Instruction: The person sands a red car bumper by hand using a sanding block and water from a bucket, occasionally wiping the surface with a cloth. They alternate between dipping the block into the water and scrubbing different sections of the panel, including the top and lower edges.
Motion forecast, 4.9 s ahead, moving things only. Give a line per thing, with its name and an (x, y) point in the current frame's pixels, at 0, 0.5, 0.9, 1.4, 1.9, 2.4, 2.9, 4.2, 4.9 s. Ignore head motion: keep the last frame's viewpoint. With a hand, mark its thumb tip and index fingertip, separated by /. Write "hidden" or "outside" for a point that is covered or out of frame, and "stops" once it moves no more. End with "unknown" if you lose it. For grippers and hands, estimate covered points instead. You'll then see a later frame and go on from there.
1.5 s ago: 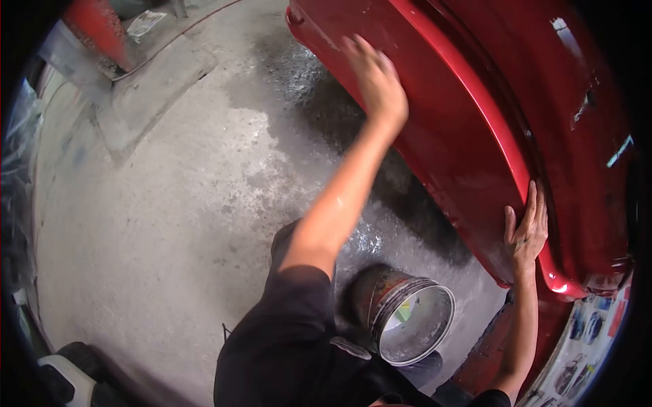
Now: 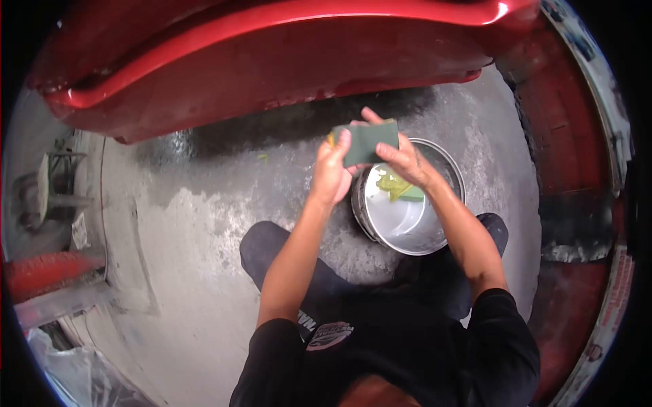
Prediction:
green sanding block with sandpaper: (367, 142) (296, 50) (302, 55) (327, 54) (282, 76) (278, 99) (278, 116) (395, 89) (250, 80)
left hand: (338, 126)/(356, 119) (379, 163)/(371, 148) (370, 162)/(368, 155) (370, 167)/(368, 160) (368, 170)/(369, 162) (367, 174)/(368, 161) (368, 175)/(368, 164) (368, 174)/(369, 163) (370, 168)/(372, 154)
right hand: (376, 141)/(364, 114) (311, 75)/(277, 49) (317, 65)/(279, 49) (340, 64)/(309, 44) (309, 82)/(271, 76) (299, 106)/(271, 94) (299, 115)/(269, 110) (393, 90)/(365, 89) (286, 83)/(247, 76)

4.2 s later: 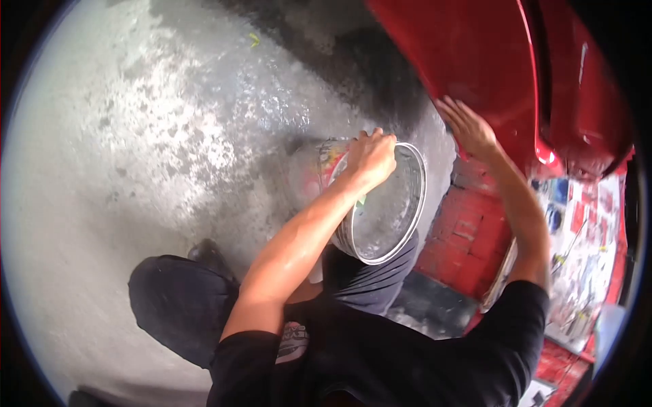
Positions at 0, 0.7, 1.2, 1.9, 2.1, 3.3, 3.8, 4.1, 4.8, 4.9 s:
green sanding block with sandpaper: (451, 116) outside outside (518, 124) (497, 56) (508, 110) (545, 101) (544, 105) (532, 37) hidden
paint-stained water bucket: (371, 199) (393, 203) (393, 203) (396, 203) (395, 204) (397, 203) (395, 204) (388, 203) (386, 202) (379, 199)
left hand: (381, 150)/(385, 141) (388, 147)/(395, 137) (387, 148)/(394, 139) (390, 144)/(395, 136) (390, 147)/(396, 138) (392, 146)/(396, 137) (389, 147)/(394, 138) (385, 146)/(387, 133) (373, 158)/(382, 137) (361, 150)/(372, 129)
right hand: (446, 115)/(432, 91) (450, 27)/outside (484, 16)/outside (501, 116)/(517, 100) (477, 73)/(501, 54) (493, 106)/(515, 93) (540, 96)/(547, 89) (537, 94)/(550, 82) (523, 31)/(533, 24) unknown

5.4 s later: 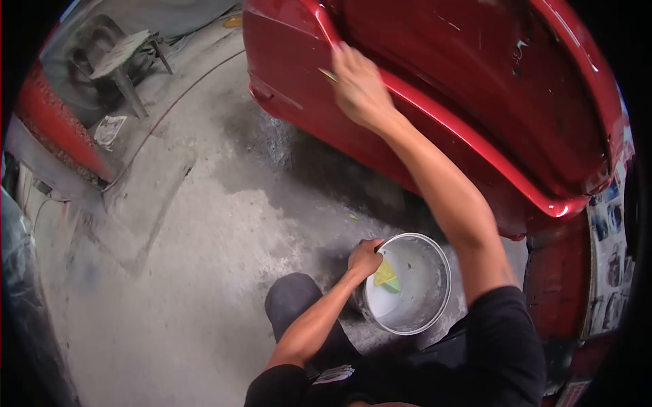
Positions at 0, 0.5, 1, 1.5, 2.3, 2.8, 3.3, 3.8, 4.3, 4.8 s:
green sanding block with sandpaper: (337, 67) (303, 14) (297, 4) (303, 22) (290, 6) (303, 21) (335, 39) (421, 101) (485, 145) (529, 189)
right hand: (350, 76)/(353, 47) (290, 22)/outside (287, 15)/outside (299, 23)/outside (290, 11)/outside (308, 34)/(311, 5) (337, 54)/(349, 36) (422, 111)/(424, 97) (488, 157)/(489, 145) (529, 195)/(533, 182)

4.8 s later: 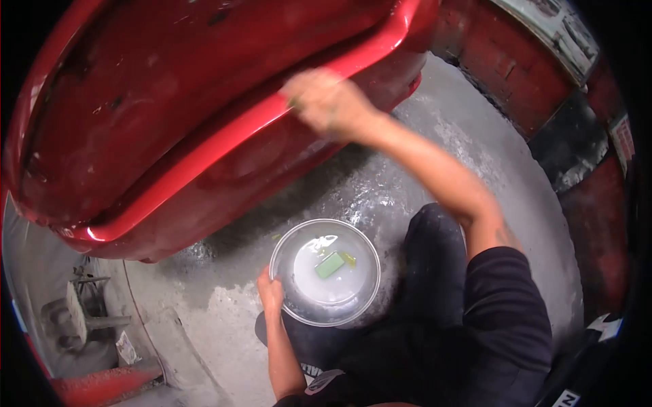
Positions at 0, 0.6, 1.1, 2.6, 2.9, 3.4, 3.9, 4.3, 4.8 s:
green sanding block with sandpaper: (298, 96) (408, 31) (420, 42) (386, 83) (401, 82) (404, 85) (407, 87) (412, 88) (407, 92)
right hand: (306, 99)/(296, 81) (407, 44)/(410, 24) (414, 42)/(430, 36) (384, 78)/(407, 71) (394, 79)/(403, 72) (435, 62)/(439, 59) (398, 85)/(406, 84) (408, 84)/(406, 83) (415, 94)/(418, 90)

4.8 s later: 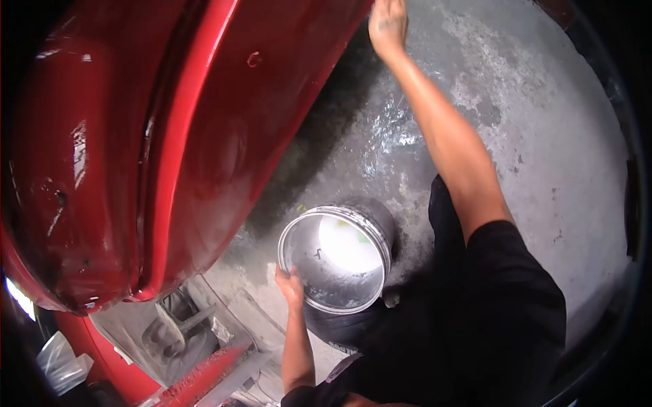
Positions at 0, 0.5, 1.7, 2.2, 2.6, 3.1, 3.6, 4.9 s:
green sanding block with sandpaper: (356, 9) (347, 22) (310, 74) (282, 143) (287, 223) (335, 229) hidden (211, 298)
paint-stained water bucket: (337, 256) (336, 259) (336, 258) (336, 260) (344, 254) (339, 255) (314, 283) (295, 287)
left hand: (294, 264)/(289, 257) (294, 265)/(289, 259) (294, 265)/(290, 259) (293, 265)/(286, 261) (291, 266)/(283, 260) (292, 269)/(285, 256) (287, 279)/(279, 261) (205, 299)/(204, 291)
right hand: (364, 10)/outside (330, 32)/(347, 15) (308, 58)/(332, 35) (276, 147)/(285, 119) (283, 219)/(274, 212) (326, 230)/(320, 223) (331, 241)/(334, 233) (163, 316)/(158, 322)

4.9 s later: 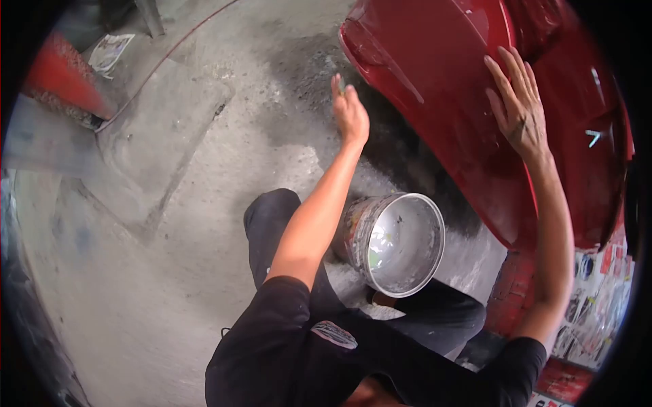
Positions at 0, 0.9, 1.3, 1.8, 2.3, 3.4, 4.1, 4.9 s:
green sanding block with sandpaper: (341, 88) (341, 28) (339, 25) (345, 50) (386, 52) (373, 11) outside outside
left hand: (355, 84)/(348, 75) (347, 34)/(341, 29) (340, 25)/(339, 23) (357, 49)/(345, 36) (409, 55)/(390, 34) (397, 12)/outside outside outside
right hand: (495, 87)/(490, 56) (496, 115)/(480, 91) (497, 121)/(483, 97) (494, 114)/(481, 92) (493, 117)/(481, 94) (492, 117)/(481, 91) (495, 116)/(488, 84) (497, 117)/(493, 87)

